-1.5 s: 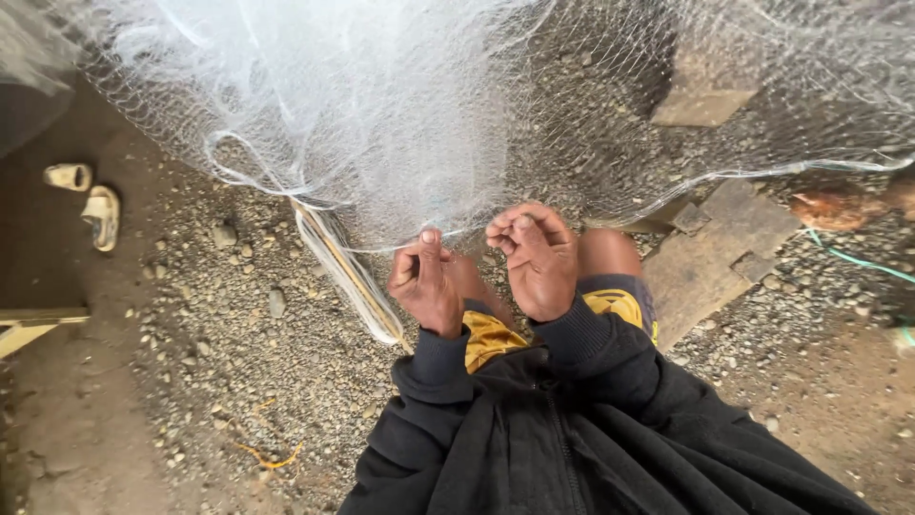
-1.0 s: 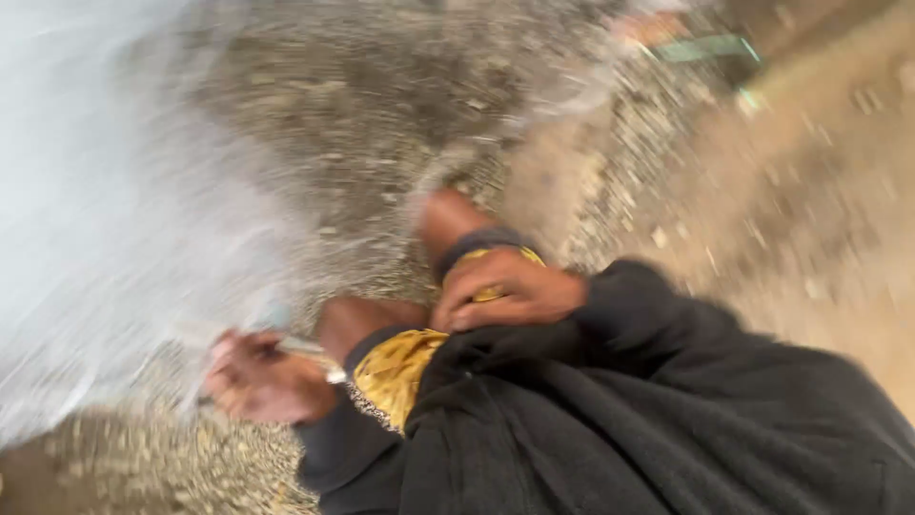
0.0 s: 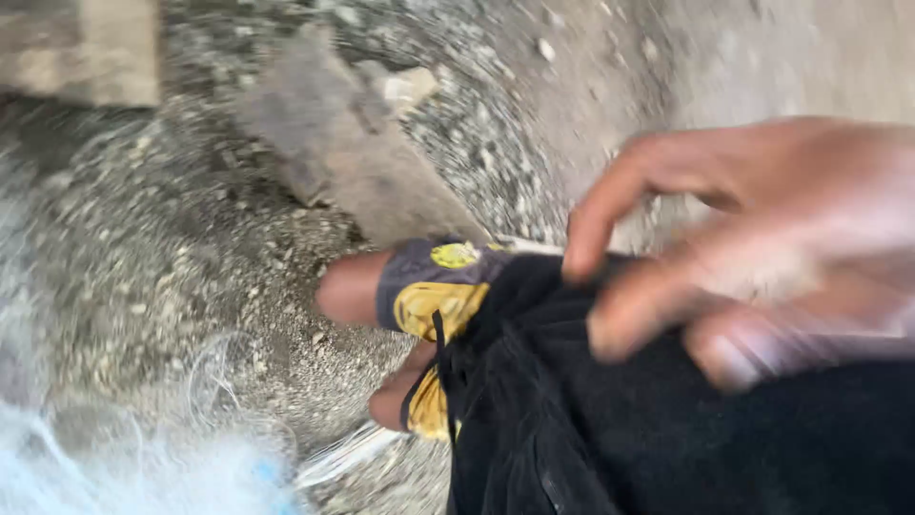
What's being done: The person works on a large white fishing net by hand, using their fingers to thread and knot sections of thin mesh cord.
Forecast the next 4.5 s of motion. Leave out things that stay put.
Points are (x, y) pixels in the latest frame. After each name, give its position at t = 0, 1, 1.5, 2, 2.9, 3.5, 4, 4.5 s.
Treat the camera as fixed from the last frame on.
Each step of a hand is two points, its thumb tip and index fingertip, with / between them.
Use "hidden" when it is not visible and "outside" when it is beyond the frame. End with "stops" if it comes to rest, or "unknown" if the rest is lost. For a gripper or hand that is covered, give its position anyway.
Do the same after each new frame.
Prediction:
white fishing net: (143, 465) (359, 121) (360, 122) (340, 131) (332, 132) (365, 118) (386, 119) (330, 122)
thin pale cord: hidden (459, 172) (455, 174) (445, 175) (438, 211) (457, 179) (432, 181) (405, 200)
left hand: (192, 390)/(187, 368) (437, 174)/(447, 185) (438, 178)/(447, 189) (419, 178)/(434, 189) (455, 191)/(463, 205) (463, 179)/(469, 187) (372, 196)/(385, 197) (267, 236)/(281, 242)
right hand: (369, 86)/(351, 124) (481, 185)/(480, 174) (470, 168)/(471, 166) (467, 177)/(466, 170) (482, 171)/(481, 178) (475, 163)/(477, 167) (462, 183)/(464, 174) (457, 182)/(457, 180)

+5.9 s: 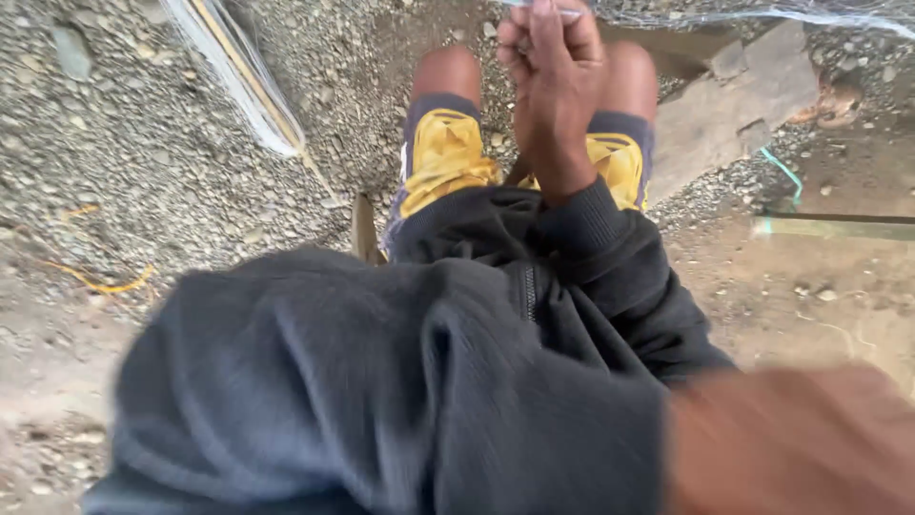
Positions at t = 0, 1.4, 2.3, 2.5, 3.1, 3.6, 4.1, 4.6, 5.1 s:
white fishing net: (701, 11) outside outside outside outside outside outside outside outside
thin pale cord: (522, 4) (492, 47) (410, 34) (442, 36) (481, 25) (461, 25) (491, 17) (522, 19) (524, 29)
left hand: outside (456, 47)/(463, 66) (242, 16)/(255, 9) (360, 89)/(383, 82) (400, 15)/(415, 19) (383, 14)/(397, 21) (492, 70)/(506, 55) (466, 15)/(480, 27) (478, 8)/(493, 26)
right hand: (544, 7)/(537, 25) (537, 53)/(533, 47) (518, 43)/(519, 46) (504, 42)/(504, 41) (585, 33)/(586, 28) (524, 33)/(527, 24) (541, 22)/(536, 22) (598, 41)/(597, 37) (596, 66)/(596, 60)

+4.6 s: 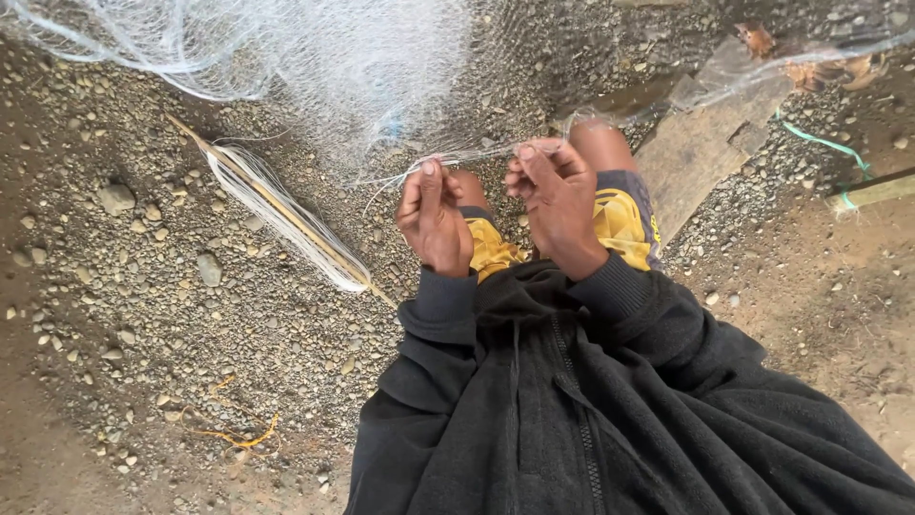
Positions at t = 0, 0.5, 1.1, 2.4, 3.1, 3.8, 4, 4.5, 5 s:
white fishing net: (379, 72) (373, 71) (334, 66) (376, 65) (381, 69) (351, 84) (350, 89) (367, 101) (366, 103)
thin pale cord: (465, 156) (466, 163) (469, 164) (444, 184) (478, 194) (466, 192) (485, 197) (527, 167) (435, 162)
left hand: (426, 168)/(439, 171) (429, 164)/(444, 169) (446, 154)/(459, 176) (415, 191)/(420, 205) (437, 210)/(444, 224) (428, 217)/(431, 203) (463, 201)/(459, 187) (488, 178)/(493, 177) (406, 169)/(402, 178)
right hand: (526, 148)/(525, 146) (531, 166)/(530, 162) (524, 155)/(523, 150) (475, 162)/(476, 160) (659, 271)/(653, 270) (502, 190)/(503, 184) (505, 194)/(507, 185) (544, 149)/(550, 152) (509, 145)/(499, 111)

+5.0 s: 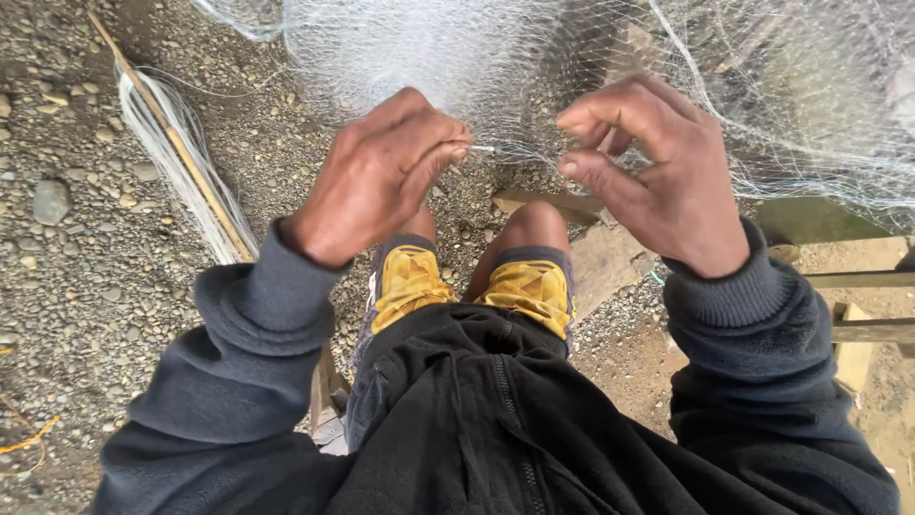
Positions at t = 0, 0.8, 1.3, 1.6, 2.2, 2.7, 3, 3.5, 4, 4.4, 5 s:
white fishing net: (457, 72) (355, 92) (409, 149) (412, 147) (396, 140) (386, 134) (386, 139) (356, 135) (401, 142) stops
thin pale cord: (483, 149) (475, 264) (453, 231) (481, 230) (444, 210) (458, 206) (424, 195) (405, 187) (466, 200) (457, 203) (480, 214)
left hand: (453, 145)/(449, 150) (450, 267)/(448, 263) (460, 252)/(459, 238) (472, 228)/(474, 232) (464, 219)/(465, 227) (415, 202)/(417, 200) (352, 183)/(359, 185) (247, 172)/(257, 167) (483, 228)/(476, 206) (480, 214)/(484, 205) (470, 214)/(468, 201)
right hand: (558, 157)/(572, 123) (493, 268)/(493, 255) (471, 237)/(473, 231) (499, 237)/(501, 235) (509, 220)/(508, 217) (511, 206)/(504, 205) (485, 199)/(476, 196) (495, 193)/(487, 189) (512, 196)/(508, 187) (501, 211)/(505, 203) (547, 186)/(536, 171)

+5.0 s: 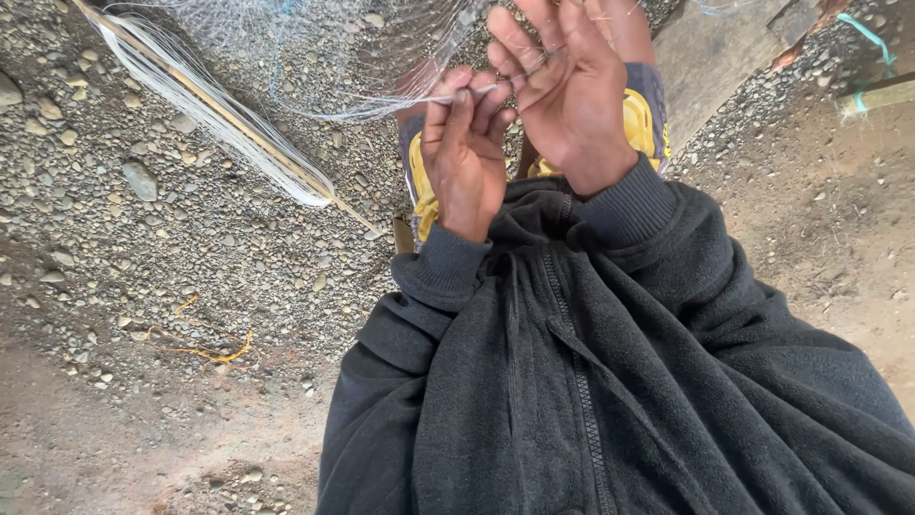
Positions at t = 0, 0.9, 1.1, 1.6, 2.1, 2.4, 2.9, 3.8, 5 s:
white fishing net: (329, 40) (318, 44) (323, 40) (347, 35) (331, 44) (327, 44) (325, 38) (330, 42) (342, 41)
thin pale cord: (479, 92) (445, 80) (441, 81) (457, 83) (468, 98) (460, 97) (461, 98) (451, 104) (453, 108)
left hand: (467, 94)/(461, 73) (398, 104)/(396, 97) (381, 103)/(378, 88) (399, 108)/(404, 101) (413, 114)/(409, 106) (405, 114)/(405, 110) (404, 124)/(397, 113) (396, 122)/(394, 101) (394, 127)/(383, 108)
right hand: (566, 7)/outside outside (544, 13)/outside (508, 71)/(501, 73) (552, 106)/(552, 111) (514, 104)/(514, 106) (518, 88)/(507, 84) (496, 98)/(494, 87) (489, 106)/(491, 105)

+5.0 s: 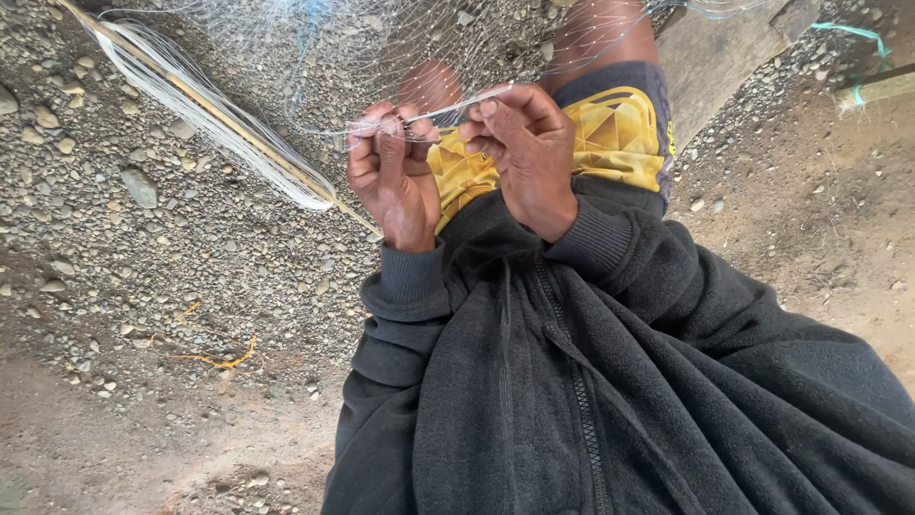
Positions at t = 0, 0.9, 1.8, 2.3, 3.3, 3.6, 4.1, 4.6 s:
white fishing net: (336, 43) (332, 44) (353, 33) (350, 34) (328, 45) (320, 45) (322, 46) (334, 41)
thin pale cord: (450, 109) (459, 115) (471, 119) (463, 116) (446, 131) (445, 132) (432, 143) (473, 128)
left hand: (391, 129)/(379, 109) (480, 157)/(465, 111) (463, 137)/(463, 129) (428, 129)/(437, 128) (406, 150)/(414, 146) (420, 143)/(427, 143) (445, 141)/(452, 144) (445, 147)/(454, 142)
right hand: (486, 106)/(489, 105) (491, 103)/(492, 109) (498, 100)/(496, 102) (504, 110)/(507, 105) (486, 117)/(487, 120) (475, 121)/(477, 122) (473, 121)/(475, 122) (502, 112)/(518, 103)

